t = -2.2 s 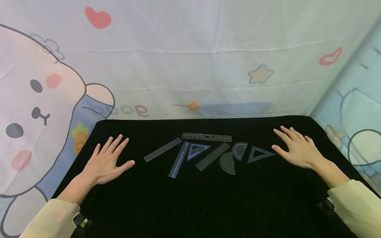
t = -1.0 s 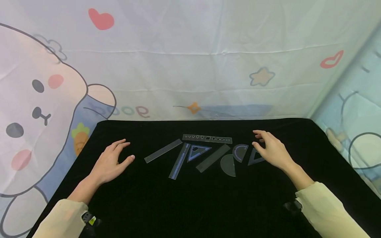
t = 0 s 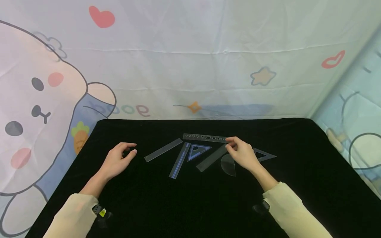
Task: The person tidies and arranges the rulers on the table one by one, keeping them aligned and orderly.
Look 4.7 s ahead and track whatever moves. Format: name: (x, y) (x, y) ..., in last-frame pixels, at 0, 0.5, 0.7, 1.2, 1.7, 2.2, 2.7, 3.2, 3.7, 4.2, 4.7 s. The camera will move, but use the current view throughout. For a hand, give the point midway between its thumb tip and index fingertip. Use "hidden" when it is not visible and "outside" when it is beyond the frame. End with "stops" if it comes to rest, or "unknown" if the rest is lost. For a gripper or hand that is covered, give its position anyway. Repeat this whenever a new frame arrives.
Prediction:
left hand: (138, 146) (140, 145) (141, 145) (144, 143) (148, 144) (154, 144) (159, 144) (161, 145) (163, 148) stops
right hand: (223, 142) (210, 145) (204, 145) (192, 145) (183, 147) (176, 148) (172, 147) (171, 147) stops

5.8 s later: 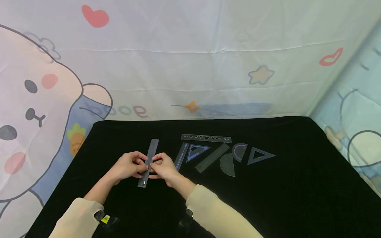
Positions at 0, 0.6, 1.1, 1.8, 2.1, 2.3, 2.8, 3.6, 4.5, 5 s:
plain clear ruler: (148, 163) (138, 171) (128, 176) (118, 182) (113, 183) (111, 183) (106, 184) stops
left hand: (148, 160) (138, 167) (131, 172) (121, 177) (117, 179) (115, 179) (110, 180) (110, 180) (116, 171) (130, 166)
right hand: (153, 159) (143, 167) (136, 171) (126, 174) (122, 175) (120, 175) (114, 177) unknown

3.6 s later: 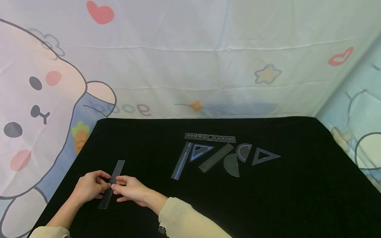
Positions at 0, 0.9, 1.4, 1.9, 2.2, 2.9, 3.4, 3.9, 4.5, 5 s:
left hand: (114, 178) (120, 170) (134, 165) (148, 162) (155, 159) (166, 153) (174, 153) (176, 153) stops

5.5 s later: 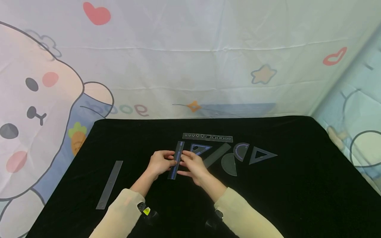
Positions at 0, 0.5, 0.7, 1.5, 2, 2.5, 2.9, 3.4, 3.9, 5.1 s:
blue-striped clear ruler: (176, 160) (174, 161) (172, 162) (167, 167) (161, 171) (152, 176) (144, 178) (135, 180) (129, 180) (121, 184)
left hand: (175, 154) (173, 155) (171, 156) (167, 161) (161, 163) (153, 166) (145, 169) (138, 171) (131, 172) (125, 175)
right hand: (182, 151) (180, 152) (178, 153) (172, 160) (166, 164) (158, 168) (152, 169) (143, 171) (138, 172) (128, 176)

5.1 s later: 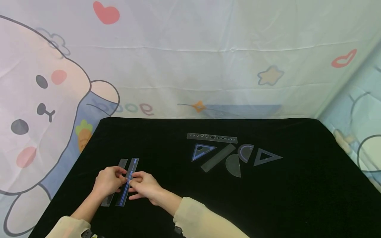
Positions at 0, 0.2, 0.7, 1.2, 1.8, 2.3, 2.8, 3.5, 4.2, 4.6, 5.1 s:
blue-striped clear ruler: (127, 182) (128, 182) (127, 182) (128, 182) (136, 170) stops
left hand: (129, 173) (129, 174) (128, 174) (128, 174) (128, 171) (136, 164) (149, 157) (165, 145) (175, 136) (180, 134) (186, 132)
right hand: (133, 174) (133, 175) (132, 175) (132, 175) (135, 175) (146, 168) (162, 158) (183, 145) (209, 132) (220, 128) (230, 130)

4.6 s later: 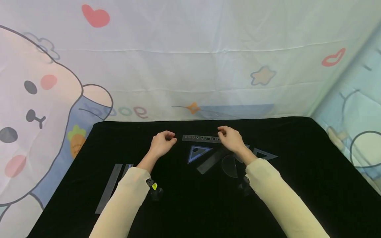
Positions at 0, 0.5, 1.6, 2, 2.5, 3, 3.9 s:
left hand: (175, 136) (181, 134) (185, 134) (183, 133) (182, 133) (180, 138) (185, 149)
right hand: (215, 129) (226, 130) (228, 133) (228, 132) (228, 130) (226, 129) (221, 128)

